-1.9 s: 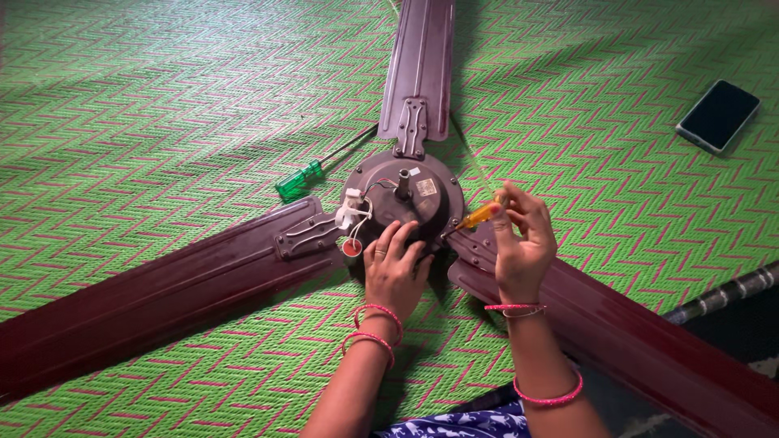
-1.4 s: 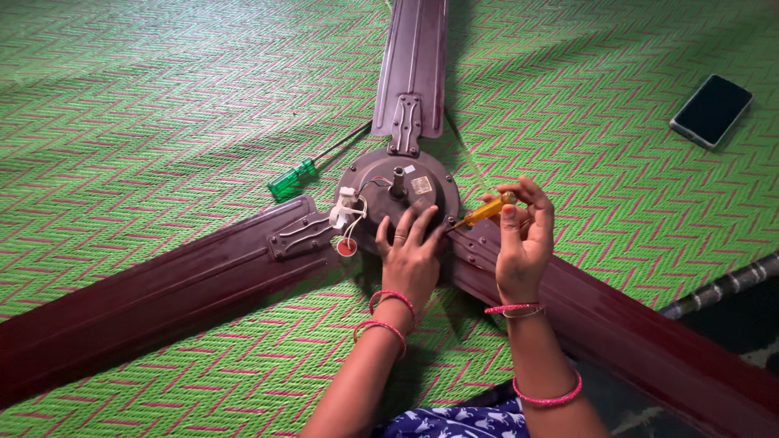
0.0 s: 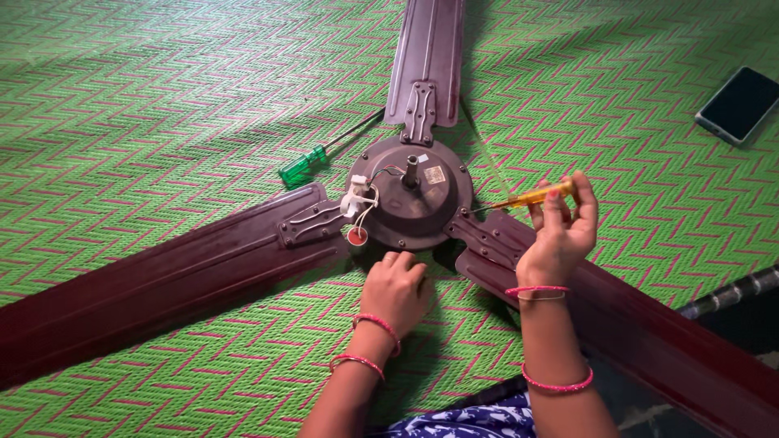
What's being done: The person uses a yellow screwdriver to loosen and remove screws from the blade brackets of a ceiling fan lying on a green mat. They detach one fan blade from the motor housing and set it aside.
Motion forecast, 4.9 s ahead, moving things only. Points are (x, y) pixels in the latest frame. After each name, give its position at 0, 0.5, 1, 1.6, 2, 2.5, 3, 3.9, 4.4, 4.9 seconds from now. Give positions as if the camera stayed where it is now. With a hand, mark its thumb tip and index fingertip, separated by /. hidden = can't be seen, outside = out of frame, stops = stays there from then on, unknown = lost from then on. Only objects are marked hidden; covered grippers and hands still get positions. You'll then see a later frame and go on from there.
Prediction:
yellow screwdriver: (523, 200) (515, 188) (508, 188) (487, 187) (482, 186) (490, 184) (483, 188) stops
left hand: (429, 280)/(422, 275) (426, 279)/(423, 269) (425, 277)/(422, 266) (423, 278)/(421, 267) (423, 278)/(421, 266) (421, 277)/(420, 267) (413, 278)/(419, 266) (395, 254)/(405, 243) (464, 202)/(480, 180) (475, 200)/(471, 180)
right hand: (553, 192)/(577, 176) (534, 181)/(556, 160) (523, 178)/(541, 161) (496, 172)/(514, 155) (493, 177)/(497, 156) (499, 171)/(517, 152) (481, 177)/(504, 162) (475, 180)/(482, 157) (480, 181)/(492, 155) (479, 178)/(480, 158)

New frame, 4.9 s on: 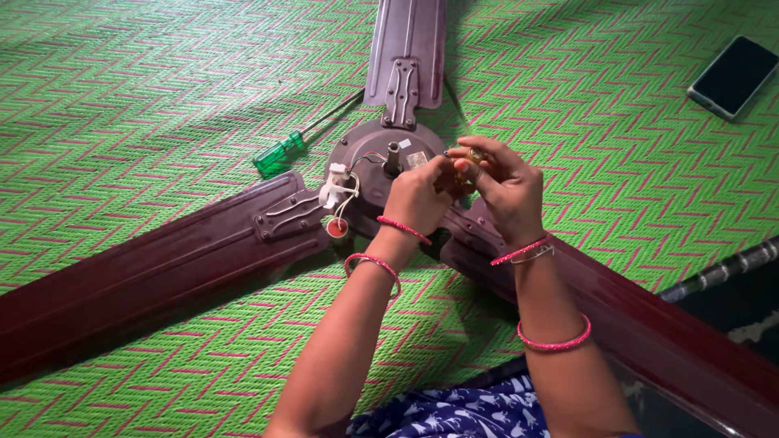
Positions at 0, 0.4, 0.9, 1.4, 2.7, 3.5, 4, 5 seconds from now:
left hand: (460, 185)/(456, 164) (461, 182)/(458, 165) (456, 183)/(451, 169) (466, 181)/(457, 165) (471, 195)/(464, 186) (451, 195)/(465, 175) (448, 192)/(454, 178) (452, 196)/(465, 176)
right hand: (463, 163)/(464, 142) (471, 156)/(471, 138) (473, 155)/(469, 141) (482, 150)/(476, 158) (484, 118)/(499, 164) (512, 116)/(515, 172) (488, 110)/(505, 157) (492, 109)/(501, 167)

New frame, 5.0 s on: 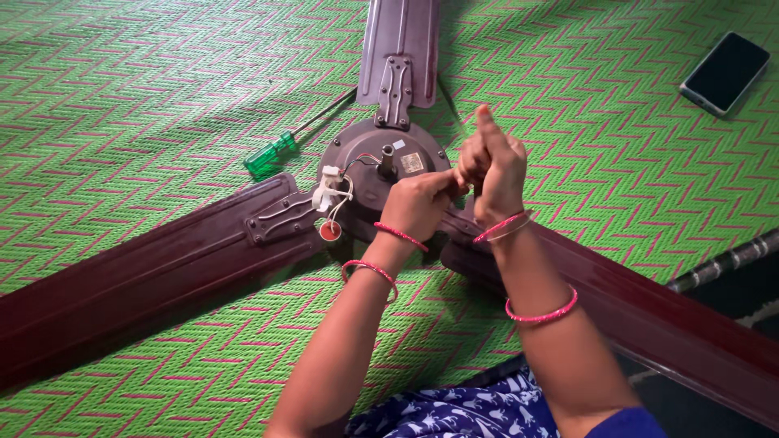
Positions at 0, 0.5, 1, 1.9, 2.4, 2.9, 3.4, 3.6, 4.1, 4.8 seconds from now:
yellow screwdriver: (465, 183) (464, 178) (457, 182) (459, 182) (474, 172) (464, 171) (461, 168) (465, 164) (468, 175) (478, 174)
maroon fan blade: (611, 316) (611, 316) (611, 316) (608, 338) (604, 337) (605, 340) (606, 341) (602, 337) stops
left hand: (448, 195)/(461, 175) (459, 194)/(447, 183) (443, 203)/(445, 191) (444, 253)/(440, 271) stops
right hand: (488, 108)/(498, 166) (478, 114)/(487, 168) (471, 107)/(483, 157) (474, 112)/(490, 157) (535, 113)/(498, 149) (486, 110)/(487, 153) (473, 111)/(457, 130) (500, 101)/(478, 129) (527, 103)/(499, 158) (530, 103)/(516, 145)

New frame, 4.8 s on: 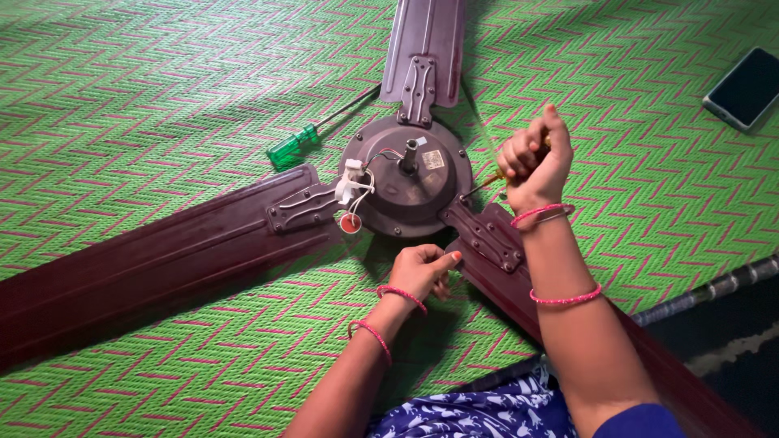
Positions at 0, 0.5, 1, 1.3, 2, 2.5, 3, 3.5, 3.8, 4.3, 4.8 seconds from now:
right hand: (558, 105)/(540, 147) (581, 139)/(548, 171) (527, 101)/(530, 153) (542, 106)/(518, 145) (505, 149)/(525, 144) (489, 163)/(495, 148) (502, 159)/(527, 112) (508, 162)/(529, 126) (515, 151)/(539, 124) (537, 148)/(560, 145) (533, 139)/(541, 137)

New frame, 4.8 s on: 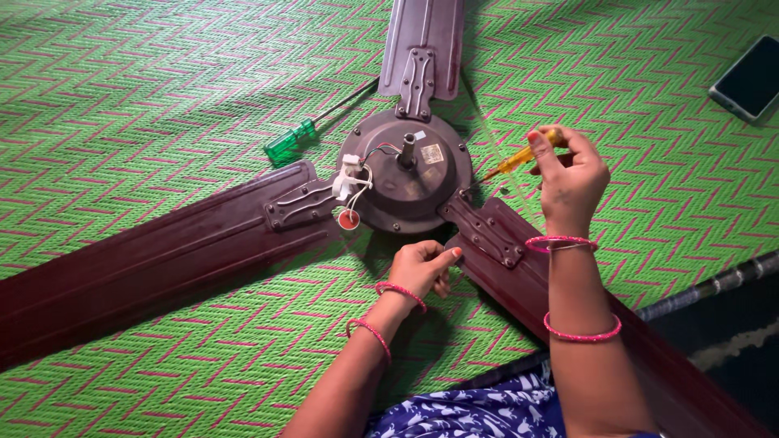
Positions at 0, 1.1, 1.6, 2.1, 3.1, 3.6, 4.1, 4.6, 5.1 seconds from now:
yellow screwdriver: (512, 162) (510, 166) (509, 161) (506, 161) (499, 160) (485, 166) (492, 165) (487, 165) (487, 170)
right hand: (534, 133)/(542, 131) (526, 149)/(535, 125) (529, 143)/(539, 113) (528, 145)/(528, 109) (515, 136)/(523, 121) (497, 157)/(485, 145) (499, 142)/(501, 129) (497, 147)/(500, 132) (511, 155)/(493, 146)

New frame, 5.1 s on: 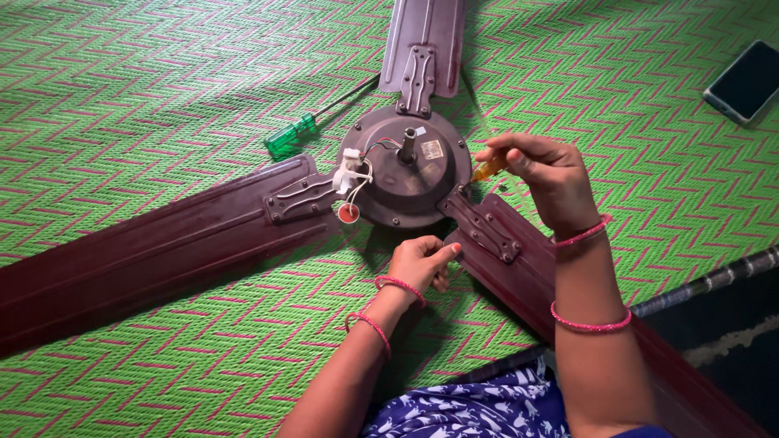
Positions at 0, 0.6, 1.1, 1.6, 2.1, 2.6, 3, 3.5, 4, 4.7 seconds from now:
yellow screwdriver: (487, 168) (503, 155) (509, 160) (509, 161) (499, 157) (501, 154) (501, 161) stops
right hand: (511, 152)/(493, 143) (541, 127)/(526, 118) (522, 135)/(535, 122) (544, 135)/(550, 123) (525, 136)/(520, 122) (533, 130)/(524, 116) (513, 131)/(529, 123) (526, 132)/(535, 116) (550, 129)/(548, 119) (529, 135)/(537, 123)

